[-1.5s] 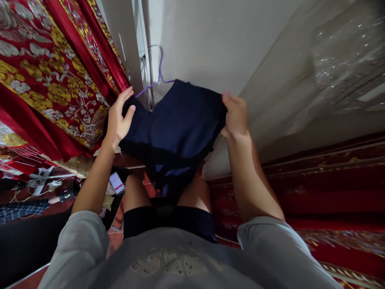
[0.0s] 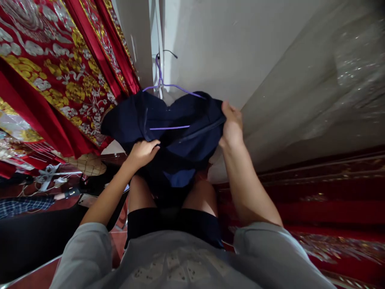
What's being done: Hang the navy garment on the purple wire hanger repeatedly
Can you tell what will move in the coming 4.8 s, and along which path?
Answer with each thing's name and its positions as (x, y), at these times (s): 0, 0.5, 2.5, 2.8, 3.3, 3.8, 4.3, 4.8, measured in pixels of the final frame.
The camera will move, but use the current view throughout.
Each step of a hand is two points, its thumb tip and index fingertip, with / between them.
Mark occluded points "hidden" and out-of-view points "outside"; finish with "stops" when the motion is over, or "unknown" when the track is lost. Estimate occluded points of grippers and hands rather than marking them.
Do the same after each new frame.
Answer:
navy garment: (168, 143) (166, 137) (162, 136) (174, 133) (170, 168) (165, 157) (160, 157) (167, 151)
purple wire hanger: (161, 88) (161, 88) (161, 88) (161, 88) (161, 88) (161, 88) (161, 88) (175, 94)
left hand: (158, 146)/(160, 143) (169, 163)/(164, 150) (124, 107)/(128, 114) (140, 145)/(146, 150) (171, 140)/(174, 136) (143, 156)/(139, 161) (134, 155)/(129, 163) (137, 138)/(129, 144)
right hand: (226, 97)/(217, 105) (181, 152)/(182, 156) (169, 139)/(169, 146) (172, 147)/(171, 154) (170, 153)/(168, 152) (177, 127)/(183, 134) (168, 122)/(172, 128) (191, 125)/(200, 131)

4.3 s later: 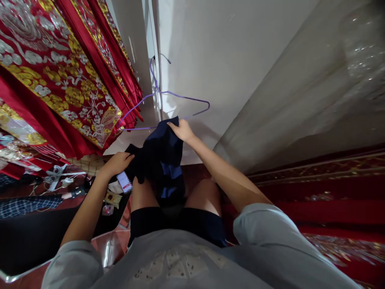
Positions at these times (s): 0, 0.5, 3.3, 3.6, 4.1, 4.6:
navy garment: (160, 157) (166, 150) (168, 140) (163, 133) (158, 133) (164, 131)
purple wire hanger: (159, 99) (169, 94) (190, 82) (158, 79) (160, 90) (160, 90)
left hand: (134, 155)/(129, 163) (136, 139)/(129, 145) unknown
right hand: (167, 121)/(172, 127) (190, 123)/(199, 129) (191, 120)/(211, 90) (178, 110)/(192, 76) (166, 142)/(170, 144) (169, 156)/(173, 167)

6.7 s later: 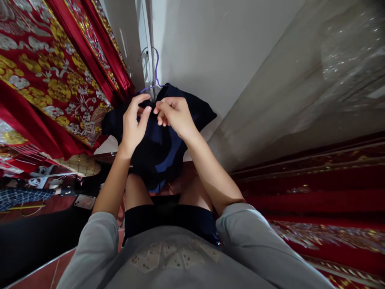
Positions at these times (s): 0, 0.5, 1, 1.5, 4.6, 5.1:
navy garment: (158, 138) (157, 133) (162, 126) (161, 166) (173, 123) (143, 162)
purple wire hanger: (155, 87) (155, 87) (155, 87) (155, 87) (174, 60) (131, 125)
left hand: (151, 108)/(152, 105) (148, 109)/(149, 112) (114, 140)/(126, 146) (159, 136)/(162, 134) (127, 100)/(127, 102) (137, 130)/(130, 132)
right hand: (153, 98)/(155, 112) (152, 124)/(152, 131) (159, 144)/(159, 150) (158, 149)/(159, 151) unknown

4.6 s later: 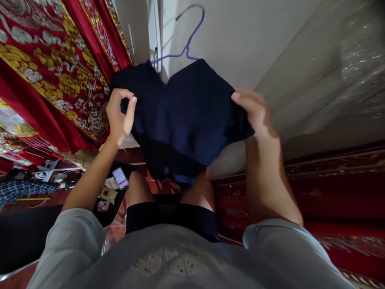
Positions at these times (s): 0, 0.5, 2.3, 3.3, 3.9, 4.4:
navy garment: (180, 120) (149, 159) (167, 135) (163, 130) (165, 128) (160, 129)
purple wire hanger: (185, 55) (139, 120) (156, 90) stops
left hand: (135, 95)/(135, 98) (144, 126)/(137, 128) (151, 132)/(148, 132) (164, 150)/(161, 147) (169, 160)/(168, 158) (169, 154)/(168, 155)

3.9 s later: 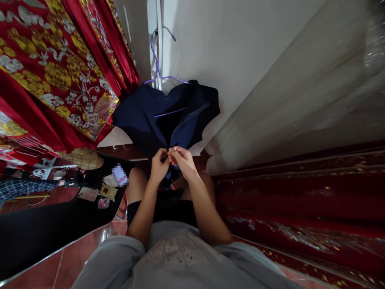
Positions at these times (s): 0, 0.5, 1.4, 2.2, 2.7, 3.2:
navy garment: (165, 124) (160, 126) (159, 120) (168, 162) (166, 147) (161, 140)
purple wire hanger: (159, 79) (159, 79) (159, 79) (159, 79) (159, 79) (170, 88)
right hand: (168, 149)/(169, 156) (168, 84)/(167, 94) (168, 129)/(170, 133) (168, 152)/(165, 143) (168, 108)/(166, 107) (182, 115)/(193, 119)

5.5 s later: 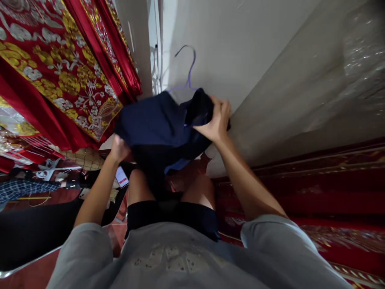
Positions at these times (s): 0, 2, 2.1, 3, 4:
navy garment: (165, 132) (160, 126) (160, 126) (161, 128) (163, 122)
purple wire hanger: (188, 87) (165, 82) stops
left hand: (122, 129)/(143, 130) (165, 160)/(161, 156) (162, 159)/(158, 155) (173, 159)/(173, 159) unknown
right hand: (188, 124)/(205, 96) (166, 150)/(168, 152) (169, 148)/(171, 151) (177, 91)/(173, 104) (166, 141)/(168, 148)

